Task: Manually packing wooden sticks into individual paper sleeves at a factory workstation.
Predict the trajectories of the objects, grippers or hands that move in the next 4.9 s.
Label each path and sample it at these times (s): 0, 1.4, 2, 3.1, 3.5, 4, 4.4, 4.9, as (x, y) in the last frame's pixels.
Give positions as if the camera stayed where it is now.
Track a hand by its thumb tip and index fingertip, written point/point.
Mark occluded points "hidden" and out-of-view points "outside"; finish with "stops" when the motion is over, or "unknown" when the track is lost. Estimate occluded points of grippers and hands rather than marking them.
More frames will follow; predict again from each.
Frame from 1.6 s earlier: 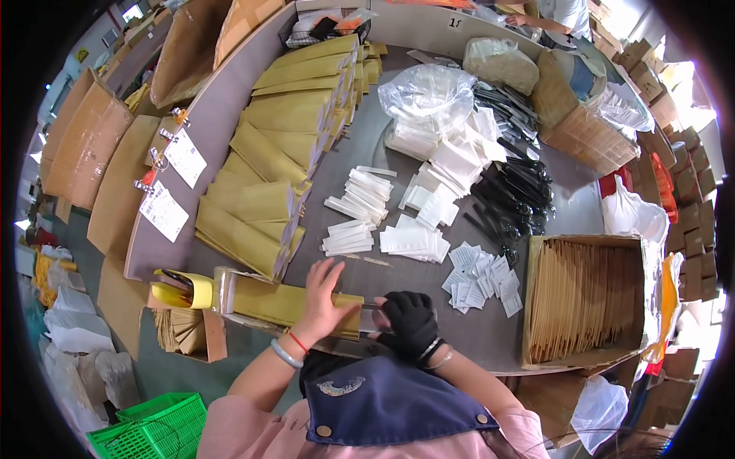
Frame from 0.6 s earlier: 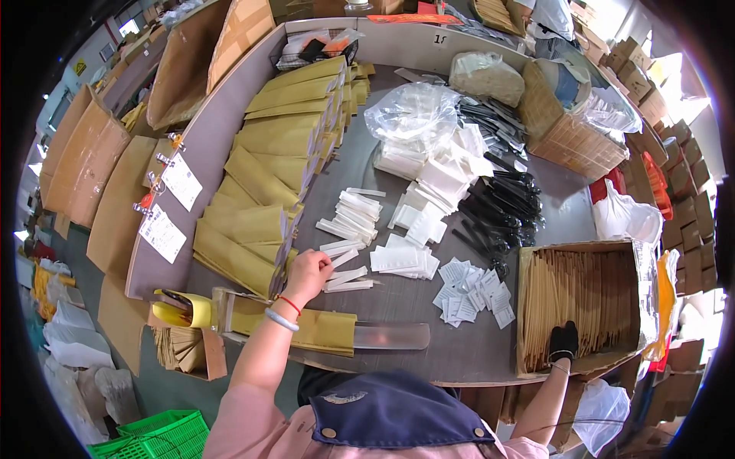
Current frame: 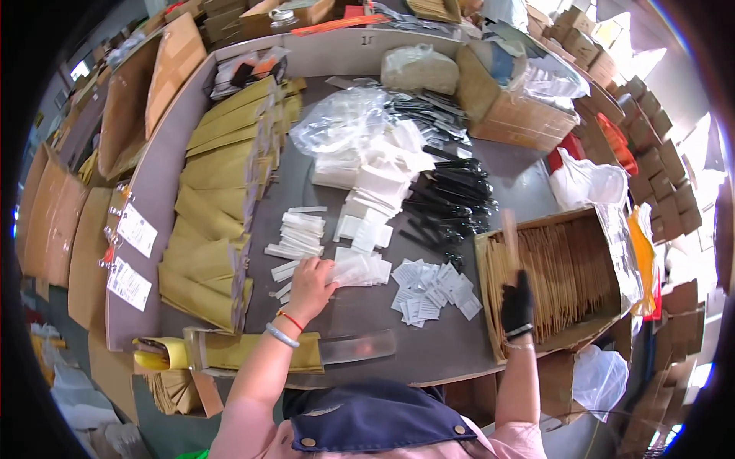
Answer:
clear plastic loading guide: (358, 347) (358, 347) (358, 347) (379, 315) (376, 347) (368, 343) stops
yellow-brown paper sleeve: (262, 351) (262, 351) (264, 351) (199, 269) stops
pair of wooden sticks: (511, 243) (427, 306) (385, 349) hidden hidden hidden hidden hidden
wrapped black plastic utensil: hidden (384, 318) (358, 342) hidden hidden hidden hidden hidden
slim white paper packet: hidden hidden hidden hidden hidden (314, 291) (310, 280) (354, 263)
folded white napkin packet: (351, 271) (365, 350) (356, 356) hidden hidden hidden hidden hidden
left hand: (338, 281)/(335, 267) (349, 352)/(349, 337) (328, 373)/(322, 338) (249, 294)/(251, 282) (331, 350)/(297, 317) (306, 307)/(300, 297) (301, 287)/(300, 289) (345, 279)/(341, 270)
right hand: (509, 284)/(518, 271) (423, 338)/(428, 319) (407, 353)/(396, 339) (410, 346)/(424, 317) (409, 365)/(412, 335) (412, 329)/(420, 307) (533, 311)/(538, 309) (539, 314)/(543, 309)

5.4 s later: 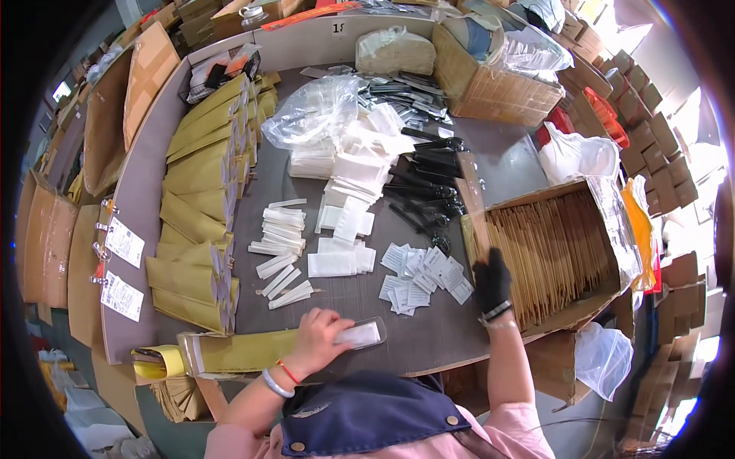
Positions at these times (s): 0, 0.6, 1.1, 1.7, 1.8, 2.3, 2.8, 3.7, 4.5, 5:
clear plastic loading guide: (361, 335) (361, 335) (361, 335) (361, 335) (361, 335) (361, 335) (349, 336) (326, 345) (351, 338) (351, 338)
yellow-brown paper sleeve: (253, 350) (253, 350) (253, 350) (248, 352) (249, 353) (273, 350) (244, 342) (180, 281) stops
pair of wooden sticks: (474, 207) (413, 218) (398, 262) (375, 330) (366, 335) (362, 337) hidden hidden hidden hidden
wrapped black plastic utensil: hidden hidden (384, 292) (347, 328) (348, 330) (349, 329) hidden hidden hidden hidden
small printed sachet: hidden (393, 285) (343, 334) hidden hidden hidden hidden hidden hidden hidden
left hand: (348, 344)/(349, 328) (389, 301)/(388, 282) (337, 336)/(336, 325) (320, 364)/(310, 336) (317, 365)/(307, 333) (339, 358)/(333, 323) (311, 352)/(318, 341) (314, 340)/(279, 310) (313, 280)/(307, 272) (320, 289)/(313, 281)
right hand: (482, 262)/(483, 261) (437, 243)/(445, 242) (423, 304)/(426, 303) (408, 326)/(395, 317) (411, 330)/(394, 318) (386, 332)/(378, 324) (366, 353)/(368, 324) (341, 358)/(339, 326) (523, 283)/(528, 282) (524, 265)/(528, 255)

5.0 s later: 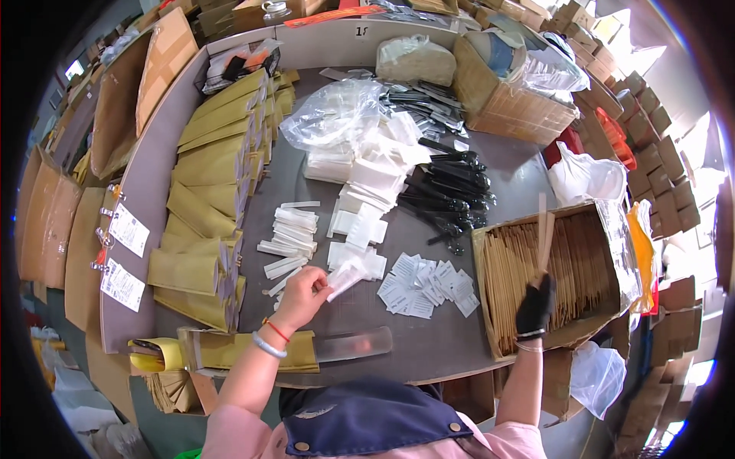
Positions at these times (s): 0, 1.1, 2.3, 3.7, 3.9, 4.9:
yellow-brown paper sleeve: (255, 350) (255, 350) (263, 351) (199, 220) stops
pair of wooden sticks: (544, 239) (497, 252) (363, 347) hidden hidden hidden
wrapped black plastic utensil: hidden (441, 272) (346, 339) hidden hidden hidden
slim white paper packet: (345, 283) (355, 349) hidden hidden hidden hidden
folded white napkin packet: (348, 274) (353, 346) (353, 346) hidden hidden hidden
left hand: (330, 292)/(323, 283) (380, 306)/(377, 296) (331, 366)/(325, 332) (320, 345)/(287, 314) (320, 346)/(286, 314) (360, 233)/(357, 232)
right hand: (531, 282)/(535, 273) (483, 286)/(481, 287) (389, 347)/(387, 341) (402, 352)/(407, 324) (393, 359)/(396, 331) (523, 305)/(530, 300)

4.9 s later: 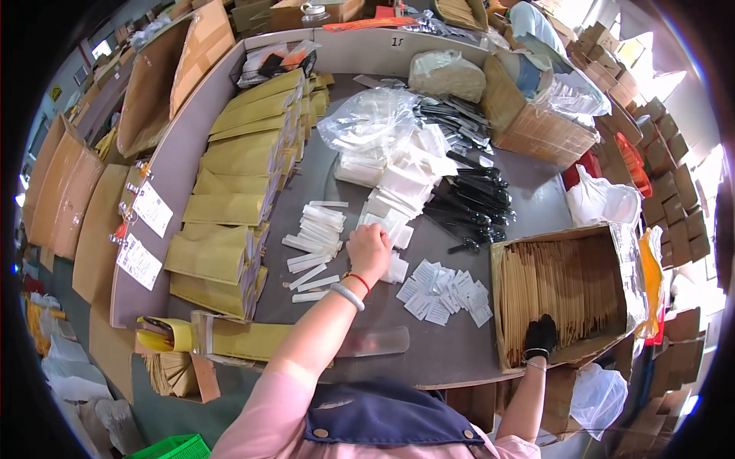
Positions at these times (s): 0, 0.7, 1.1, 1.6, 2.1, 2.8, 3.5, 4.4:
clear plastic loading guide: (374, 342) (374, 342) (374, 342) (374, 342) (374, 342) (374, 342) (386, 325) (352, 343)
yellow-brown paper sleeve: (262, 341) (262, 341) (262, 341) (262, 341) (262, 341) (294, 341) (209, 238) (209, 238)
pair of wooden sticks: hidden (470, 215) (454, 217) (491, 240) (385, 327) (384, 345) hidden hidden
wrapped black plastic utensil: hidden hidden (463, 248) (459, 252) (374, 337) (375, 334) hidden hidden
slim white paper packet: hidden (401, 252) (382, 347) hidden hidden hidden hidden hidden
folded white napkin packet: (392, 226) (401, 241) (379, 344) (376, 345) (376, 345) hidden hidden hidden
small printed sachet: hidden hidden hidden (419, 300) (360, 342) hidden hidden hidden
left hand: (384, 237)/(381, 236) (390, 260)/(385, 253) (370, 346)/(377, 330) (409, 311)/(411, 299) (352, 370)/(357, 355) (358, 358)/(361, 324) (295, 311)/(285, 283) (329, 315)/(316, 292)
right hand: (534, 322)/(541, 318) (477, 257)/(484, 249) (465, 252)/(474, 245) (481, 289)/(493, 275) (410, 350)/(412, 330) (397, 347)/(395, 337) (416, 348)/(431, 319) (371, 347)/(376, 319)

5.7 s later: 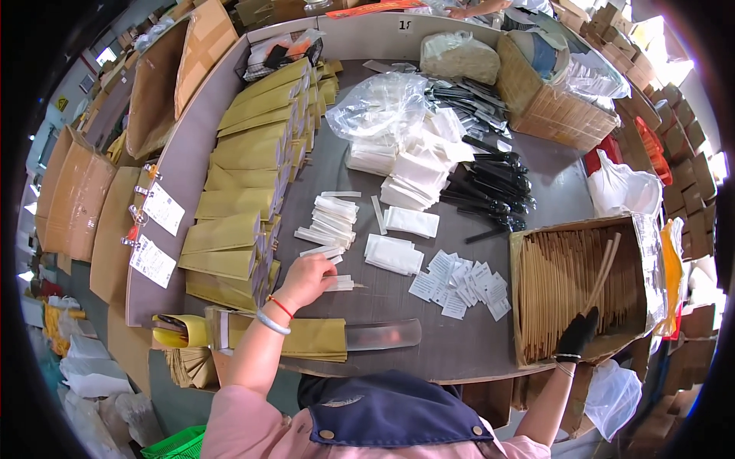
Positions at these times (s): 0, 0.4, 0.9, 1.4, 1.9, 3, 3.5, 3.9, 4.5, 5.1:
clear plastic loading guide: (384, 334) (384, 334) (384, 334) (384, 334) (384, 334) (384, 334) (384, 334) (389, 330) (397, 324) (363, 335)
yellow-brown paper sleeve: (293, 337) (293, 337) (293, 337) (293, 337) (293, 337) (293, 337) (296, 338) (301, 338) (217, 238) (217, 238)
pair of wooden sticks: (602, 275) (602, 277) (502, 181) (479, 190) (487, 186) (393, 320) (394, 336) hidden hidden hidden
wrapped black plastic utensil: hidden hidden hidden (477, 216) (478, 217) (386, 326) (384, 327) hidden hidden hidden
slim white paper packet: hidden (337, 277) (360, 278) (387, 278) hidden hidden hidden hidden hidden hidden
folded white napkin packet: hidden (389, 256) (397, 264) (387, 275) (391, 336) (391, 336) hidden hidden hidden hidden
left hand: (333, 281)/(329, 278) (328, 282)/(326, 280) (383, 269)/(386, 254) (380, 288)/(376, 275) (412, 314)/(415, 293) (353, 361)/(353, 333) (370, 355)/(371, 319) (368, 349)/(380, 332) (342, 333)/(315, 299) (343, 326)/(321, 294)
right hand: (578, 314)/(586, 306) (571, 302)/(574, 296) (505, 220)/(509, 212) (491, 220)/(502, 205) (499, 215)/(506, 211) (429, 335)/(424, 320) (412, 337)/(410, 329) (396, 351)/(396, 324) (428, 349)/(439, 319) (373, 352)/(373, 320)

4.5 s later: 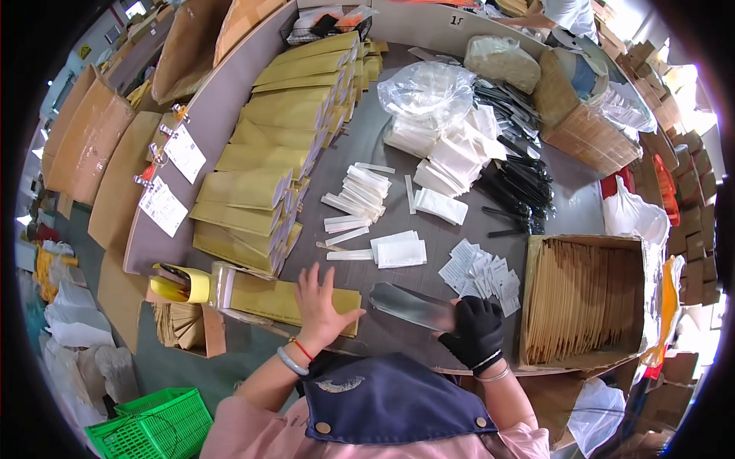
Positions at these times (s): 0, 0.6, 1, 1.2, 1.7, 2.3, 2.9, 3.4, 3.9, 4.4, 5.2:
clear plastic loading guide: (411, 306) (372, 314) (397, 318) (397, 318) (397, 318) (397, 318) (397, 318) (397, 318) (397, 318) (404, 316) (416, 313)
yellow-brown paper sleeve: (287, 299) (287, 299) (287, 299) (287, 299) (287, 299) (287, 299) (287, 299) (287, 299) (287, 299) (309, 304) (297, 298)
pair of wooden sticks: hidden hidden hidden hidden (610, 282) (509, 193) (540, 218) (498, 261) (407, 303) (389, 317) hidden
wrapped black plastic utensil: hidden hidden hidden hidden hidden (496, 216) (505, 233) (442, 290) (395, 312) hidden hidden
slim white paper packet: (349, 255) (349, 255) (358, 252) (371, 247) hidden hidden hidden hidden hidden hidden hidden
folded white napkin packet: hidden hidden (399, 251) (399, 251) (400, 302) (392, 319) (392, 319) (392, 319) (392, 319) hidden hidden
small printed sachet: hidden hidden hidden hidden hidden (466, 257) (457, 270) (389, 316) hidden hidden hidden
left hand: (354, 307)/(333, 268) (356, 301)/(339, 265) (345, 252)/(343, 253) (366, 248)/(364, 245) (386, 305)/(385, 292) (460, 283)/(473, 266) (445, 293)/(459, 269) (384, 330)/(390, 303) (365, 342)/(373, 319) (375, 335)/(380, 301) (365, 322)/(375, 312)
right hand: (440, 334)/(456, 306) (383, 331)/(389, 298) (561, 316)/(572, 309) (561, 318)/(569, 316) (575, 311)/(577, 309) (529, 228)/(527, 221) (528, 266)/(530, 263) (478, 304)/(475, 303) (439, 325)/(441, 306) (398, 329)/(391, 309) (434, 332)/(445, 295)

